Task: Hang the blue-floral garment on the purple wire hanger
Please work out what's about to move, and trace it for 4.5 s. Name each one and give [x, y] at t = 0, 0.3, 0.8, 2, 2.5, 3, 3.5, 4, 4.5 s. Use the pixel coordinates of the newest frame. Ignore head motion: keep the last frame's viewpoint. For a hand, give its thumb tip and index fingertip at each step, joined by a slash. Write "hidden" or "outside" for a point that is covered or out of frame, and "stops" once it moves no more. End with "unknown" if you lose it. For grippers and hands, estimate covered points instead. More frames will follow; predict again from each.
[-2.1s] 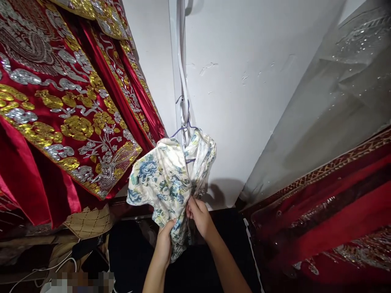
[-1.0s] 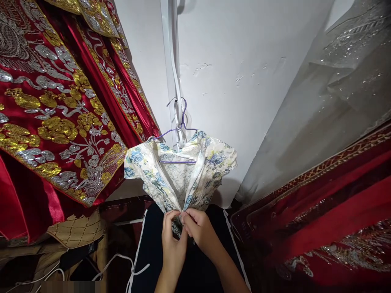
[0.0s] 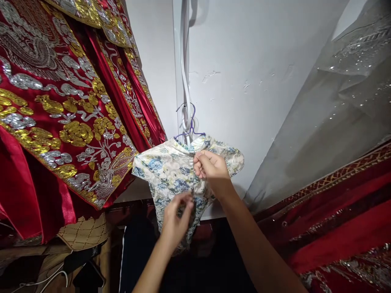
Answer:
blue-floral garment: [181, 179] [189, 186] [193, 189] [201, 222] [177, 202] [186, 198] [205, 191] [218, 191] [229, 221]
purple wire hanger: [189, 137] [189, 137] [174, 143] [183, 148] [183, 148] [203, 150] [200, 141] [198, 137] [200, 154]
left hand: [191, 204]/[192, 195] [190, 151]/[191, 152] [141, 190]/[142, 188] unknown
right hand: [195, 155]/[194, 163] [196, 159]/[196, 168] [198, 199]/[202, 211] [209, 187]/[202, 186] [207, 165]/[207, 169] [211, 175]/[209, 176] [247, 163]/[246, 152] [236, 139]/[223, 151] [216, 186]/[212, 200]

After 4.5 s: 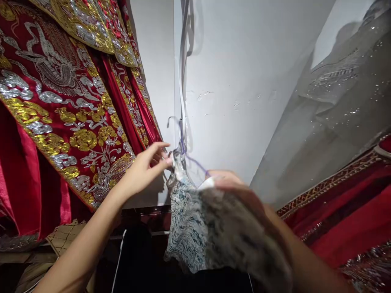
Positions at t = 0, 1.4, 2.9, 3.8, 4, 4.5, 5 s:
blue-floral garment: [211, 224] [172, 199] [179, 188] [178, 183] [170, 192] [183, 214] [190, 251]
purple wire hanger: [189, 163] [180, 156] [179, 151] [179, 151] [168, 157] [162, 154] [176, 158]
left hand: [171, 159]/[171, 152] [160, 223]/[162, 210] [180, 230]/[182, 232] [147, 153]/[148, 153] [107, 181]/[114, 179] [156, 204]/[160, 206] [183, 217]/[190, 212]
right hand: [201, 192]/[198, 205] [206, 174]/[206, 150] [179, 183]/[177, 193] [183, 182]/[183, 194] [181, 205]/[181, 220] [191, 217]/[190, 237] [188, 224]/[187, 229]

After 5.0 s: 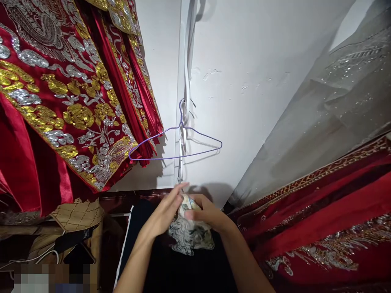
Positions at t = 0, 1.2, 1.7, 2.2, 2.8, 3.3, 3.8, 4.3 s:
blue-floral garment: [189, 228] [179, 187] [188, 178] [191, 183] [183, 193] [126, 249] [178, 185] [176, 187]
purple wire hanger: [178, 142] [190, 142] [181, 132] [180, 132] [141, 139] [120, 188] [197, 143] [189, 144]
left hand: [184, 198]/[190, 194] [153, 149]/[157, 146] [146, 136]/[145, 134] [152, 139]/[152, 141] [150, 129]/[143, 144] [162, 138]/[166, 162] unknown
right hand: [188, 205]/[187, 209] [214, 162]/[218, 139] [221, 151]/[228, 157] [230, 136]/[216, 145] [240, 158]/[201, 165] [178, 183]/[176, 154] [223, 170]/[231, 155] [204, 185]/[208, 161]

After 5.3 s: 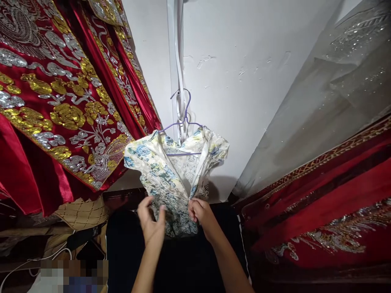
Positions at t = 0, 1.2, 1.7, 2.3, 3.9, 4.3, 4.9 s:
blue-floral garment: [176, 175] [188, 170] [188, 175] [185, 213] [202, 180] [210, 175] [200, 230]
purple wire hanger: [182, 136] [182, 136] [182, 136] [182, 136] [191, 133] [190, 128] [174, 184]
left hand: [162, 206]/[151, 197] [169, 130]/[170, 131] unknown
right hand: [188, 200]/[191, 210] [192, 155]/[191, 165] [197, 192]/[195, 202] [192, 190]/[175, 196] unknown

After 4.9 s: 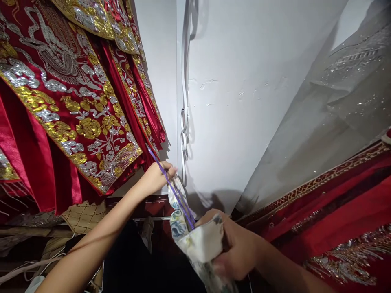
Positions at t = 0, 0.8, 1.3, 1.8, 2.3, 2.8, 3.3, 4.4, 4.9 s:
blue-floral garment: [197, 240] [135, 246] [143, 211] [167, 183] [166, 185] [169, 188] [167, 183] [181, 182] [177, 182]
purple wire hanger: [174, 194] [135, 205] [160, 173] [175, 139] [183, 146] [182, 137] [179, 144] [181, 138] [181, 138]
left hand: [181, 170]/[172, 179] [175, 175]/[173, 171] [157, 170]/[161, 156] [141, 193]/[151, 186] [155, 213]/[153, 208] [166, 222]/[167, 218] [158, 223]/[152, 215] [175, 156]/[176, 148] [178, 150]/[179, 153]
right hand: [215, 285]/[219, 258] [182, 181]/[175, 163] [199, 167]/[201, 164] [213, 145]/[213, 145] [217, 166]/[222, 154] [182, 197]/[182, 208] [179, 206]/[183, 216] [185, 150]/[184, 161] [182, 154]/[181, 164]

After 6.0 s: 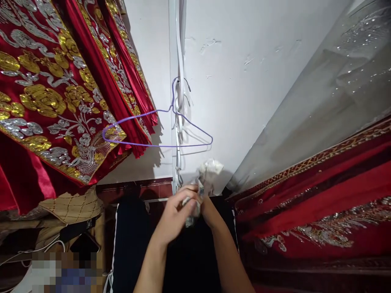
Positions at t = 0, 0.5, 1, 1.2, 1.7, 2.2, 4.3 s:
blue-floral garment: [199, 189] [178, 230] [176, 181] [175, 185] [172, 180] [185, 176] [178, 171]
purple wire hanger: [164, 130] [164, 130] [164, 130] [164, 130] [188, 128] [184, 123] [201, 122]
left hand: [197, 201]/[201, 206] [168, 204]/[175, 218] [154, 196]/[153, 187] [150, 184]/[147, 179] [146, 140]/[147, 141] [154, 133]/[139, 139] [143, 169]/[155, 166]

